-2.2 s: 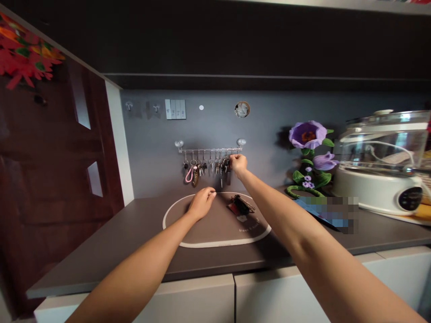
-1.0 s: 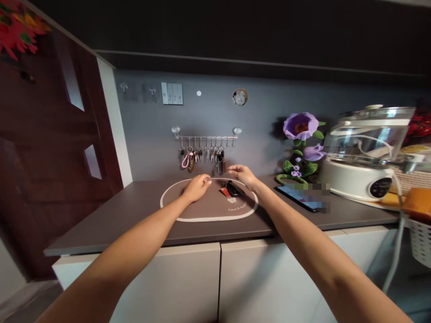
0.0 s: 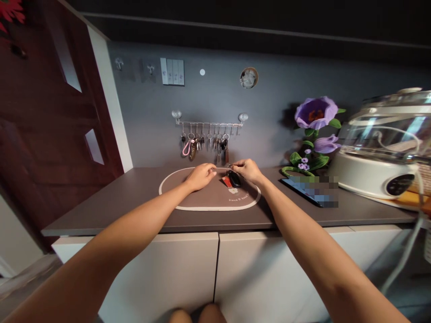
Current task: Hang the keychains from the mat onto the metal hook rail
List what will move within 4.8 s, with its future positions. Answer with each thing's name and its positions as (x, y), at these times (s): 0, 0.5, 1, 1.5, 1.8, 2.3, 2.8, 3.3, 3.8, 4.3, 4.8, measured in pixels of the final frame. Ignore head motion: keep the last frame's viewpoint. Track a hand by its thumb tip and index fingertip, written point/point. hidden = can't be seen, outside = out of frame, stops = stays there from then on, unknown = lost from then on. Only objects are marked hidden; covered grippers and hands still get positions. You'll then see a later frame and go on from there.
black car key bunch with red tag: (232, 179) (226, 174) (225, 173) (223, 176) (219, 172) (212, 173) (212, 174) (216, 175) (233, 155) (234, 146) (231, 148)
left hand: (215, 173)/(217, 170) (222, 170)/(224, 168) (223, 171)/(224, 169) (225, 168)/(223, 169) (216, 158)/(216, 160) (213, 152)/(210, 154) (217, 154)/(214, 155) (220, 158)/(218, 154) (215, 164)/(214, 159) stops
right hand: (232, 167)/(230, 169) (230, 158)/(229, 159) (227, 157)/(225, 158) (226, 157)/(225, 159) (227, 156)/(225, 159) (222, 162)/(221, 160) (220, 161)/(218, 158) (222, 156)/(221, 158) (236, 138)/(236, 141) (238, 131)/(237, 135) (237, 133)/(235, 137)

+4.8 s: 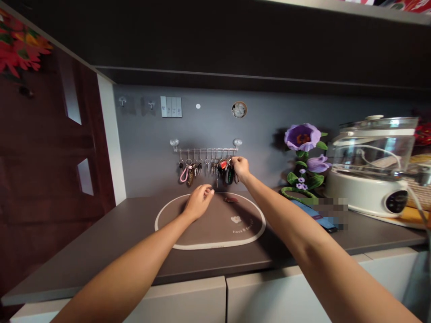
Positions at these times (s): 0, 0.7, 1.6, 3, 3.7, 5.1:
small red keychain: (230, 198) (230, 198) (227, 199) (225, 194) (229, 182) (237, 166)
left hand: (213, 192)/(213, 187) (213, 192)/(213, 188) (211, 198)/(212, 196) (212, 200)/(214, 198) (213, 199)/(214, 196) (210, 197)/(210, 187)
right hand: (233, 158)/(231, 161) (234, 163)/(232, 163) (227, 199)/(228, 200) (223, 191)/(226, 197) (231, 174)/(232, 178) (239, 163)/(238, 161)

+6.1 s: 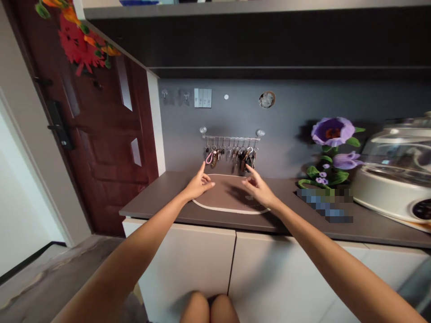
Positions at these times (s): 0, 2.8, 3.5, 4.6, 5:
black car key bunch with red tag: (249, 161) (238, 184) (240, 187) stops
keychain with dark brown fob: (242, 161) (231, 186) (226, 190) hidden hidden
small black-headed key: (207, 151) (206, 169) hidden hidden hidden
pink loop keychain: (209, 157) (212, 177) (200, 181) stops
keychain with brown strap: (215, 159) (217, 182) (211, 183) (211, 183) hidden
small bunch of metal keys: (221, 153) (223, 182) (217, 186) hidden hidden
left hand: (213, 184)/(203, 162) (207, 166)/(210, 172) (201, 178)/(204, 172) (200, 164)/(199, 180) (204, 167)/(205, 167)
right hand: (244, 181)/(247, 164) (239, 167)/(237, 169) (242, 176)/(240, 175) (233, 163)/(231, 181) (209, 163)/(209, 164)

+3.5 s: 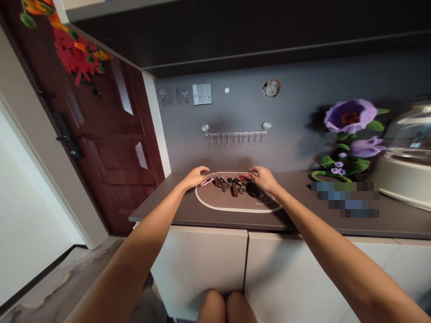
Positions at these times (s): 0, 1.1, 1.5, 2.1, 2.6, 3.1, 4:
left hand: (207, 178)/(210, 171) (205, 165)/(205, 181) (210, 167)/(211, 167) (205, 181)/(213, 178) (206, 181)/(212, 179) (207, 178)/(210, 178) (207, 168)/(210, 169)
right hand: (250, 173)/(248, 172) (240, 161)/(239, 180) (214, 162)/(214, 163) (215, 174)/(212, 175) (216, 176)/(212, 176) (216, 175)/(212, 177) (212, 172)/(209, 170)

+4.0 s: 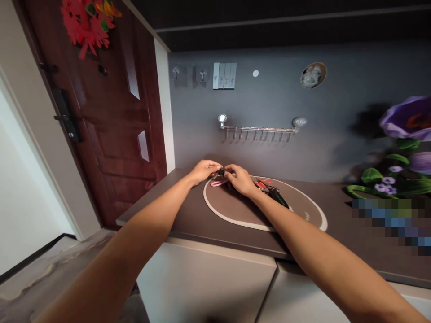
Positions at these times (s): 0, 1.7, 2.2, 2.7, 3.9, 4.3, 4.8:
small black-headed key: (220, 171) hidden hidden (228, 145) stops
pink loop keychain: (217, 183) (217, 183) (217, 183) (217, 183) (222, 182) (221, 179) (222, 173)
left hand: (222, 167)/(223, 168) (216, 169)/(218, 173) (216, 169)/(218, 173) (217, 169)/(220, 173) (225, 186)/(225, 182) (221, 180)/(222, 181) (218, 170)/(219, 172)

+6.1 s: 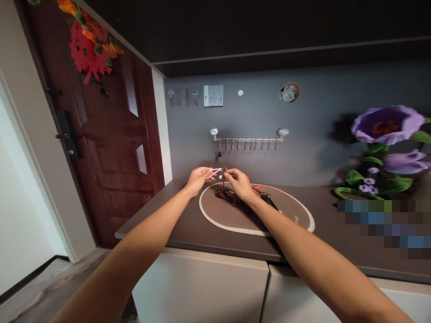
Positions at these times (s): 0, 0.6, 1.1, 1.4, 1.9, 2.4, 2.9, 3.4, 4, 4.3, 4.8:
pink loop keychain: (215, 172) (218, 178) (228, 176) (227, 165) (223, 158) (223, 162) stops
left hand: (213, 168)/(215, 171) (218, 176)/(219, 176) (216, 180)/(218, 182) (214, 180)/(216, 183) (214, 180)/(216, 183) (214, 180)/(216, 183) (215, 181)/(217, 185) (217, 185)/(221, 184) (224, 188)/(221, 191) (220, 191)/(221, 193) (220, 186)/(220, 188)
right hand: (226, 174)/(224, 175) (232, 169)/(230, 171) (237, 164)/(235, 166) (235, 153)/(233, 155) (231, 146)/(228, 148) (229, 152)/(228, 153) (229, 157)/(228, 156) (232, 171)/(230, 168) (230, 186)/(226, 186) stops

